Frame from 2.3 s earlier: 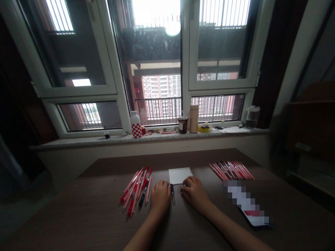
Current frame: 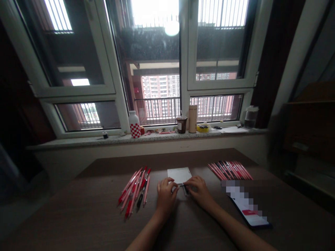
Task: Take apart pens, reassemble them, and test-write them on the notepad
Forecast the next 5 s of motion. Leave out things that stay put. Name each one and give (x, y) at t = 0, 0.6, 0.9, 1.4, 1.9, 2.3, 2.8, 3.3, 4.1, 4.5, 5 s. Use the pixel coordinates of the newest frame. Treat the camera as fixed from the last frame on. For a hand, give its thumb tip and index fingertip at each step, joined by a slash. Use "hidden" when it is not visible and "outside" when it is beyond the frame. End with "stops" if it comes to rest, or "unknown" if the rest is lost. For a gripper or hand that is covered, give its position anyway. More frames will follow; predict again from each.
left hand: (177, 187)/(178, 187) (178, 188)/(180, 187) (178, 188)/(179, 187) (178, 188)/(179, 188) (179, 189)/(179, 187) (177, 188)/(177, 185) (170, 191)/(175, 192) (172, 193)/(175, 193) (171, 187)/(176, 186) stops

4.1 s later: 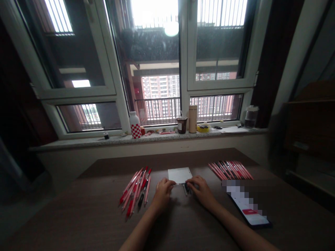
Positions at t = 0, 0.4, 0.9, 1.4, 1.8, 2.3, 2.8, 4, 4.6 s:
pen upper barrel with black clip: (181, 183) (181, 183) (181, 183) (181, 183) (180, 185) (180, 186) (179, 187) (174, 189) (173, 186)
left hand: (172, 186)/(177, 185) (173, 186)/(176, 183) (174, 187)/(176, 184) (175, 187)/(178, 184) (176, 189)/(179, 185) (178, 190)/(182, 186) (179, 192)/(181, 188) (175, 186)/(175, 185) (174, 185)/(174, 181)

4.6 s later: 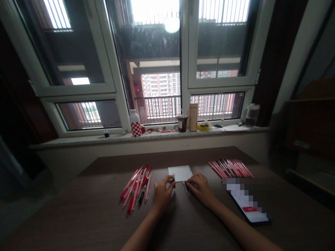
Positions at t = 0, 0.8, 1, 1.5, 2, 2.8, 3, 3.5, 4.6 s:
left hand: (175, 182)/(175, 179) (174, 185)/(175, 183) (174, 185)/(175, 183) (173, 184)/(174, 181) (171, 184)/(173, 181) (170, 185)/(173, 182) (171, 185)/(174, 182) (173, 186)/(176, 184) (176, 187)/(177, 185)
right hand: (188, 184)/(187, 184) (185, 194)/(188, 190) (185, 193)/(188, 190) (186, 191)/(188, 191) (188, 188)/(189, 189) (190, 185)/(190, 186) (190, 184)/(191, 184) (192, 179)/(191, 180) (191, 179)/(192, 181)

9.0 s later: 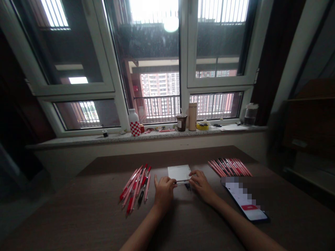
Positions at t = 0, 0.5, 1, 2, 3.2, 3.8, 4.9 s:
black pen grip: (187, 186) (187, 186) (187, 184) (185, 183) (190, 177) (188, 179) (185, 182)
right hand: (190, 179)/(189, 185) (189, 180)/(189, 182) (186, 189)/(188, 183) (189, 183)/(188, 183) (194, 176)/(192, 176) (192, 178)/(190, 177) (190, 182)/(187, 181)

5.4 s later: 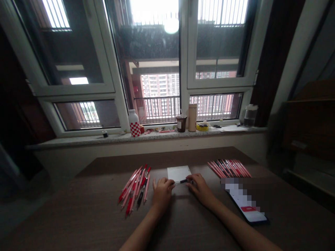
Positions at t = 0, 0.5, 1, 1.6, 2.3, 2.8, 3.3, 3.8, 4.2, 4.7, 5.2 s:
black pen grip: (183, 181) (181, 179) (181, 179) (181, 177) (180, 176) (178, 176) (178, 176) (180, 180) stops
thin pen ink refill: (189, 187) (189, 186) (186, 186) (187, 182) (187, 172) (189, 174) (189, 176) (189, 179) stops
right hand: (189, 183)/(187, 179) (188, 188)/(190, 187) (190, 187)/(190, 188) (190, 183)/(189, 184) (194, 177)/(191, 174) (198, 177)/(195, 176) (198, 177)/(194, 177) (196, 178)/(192, 177) (192, 181)/(188, 179) (196, 179)/(193, 178) (192, 180)/(189, 179)

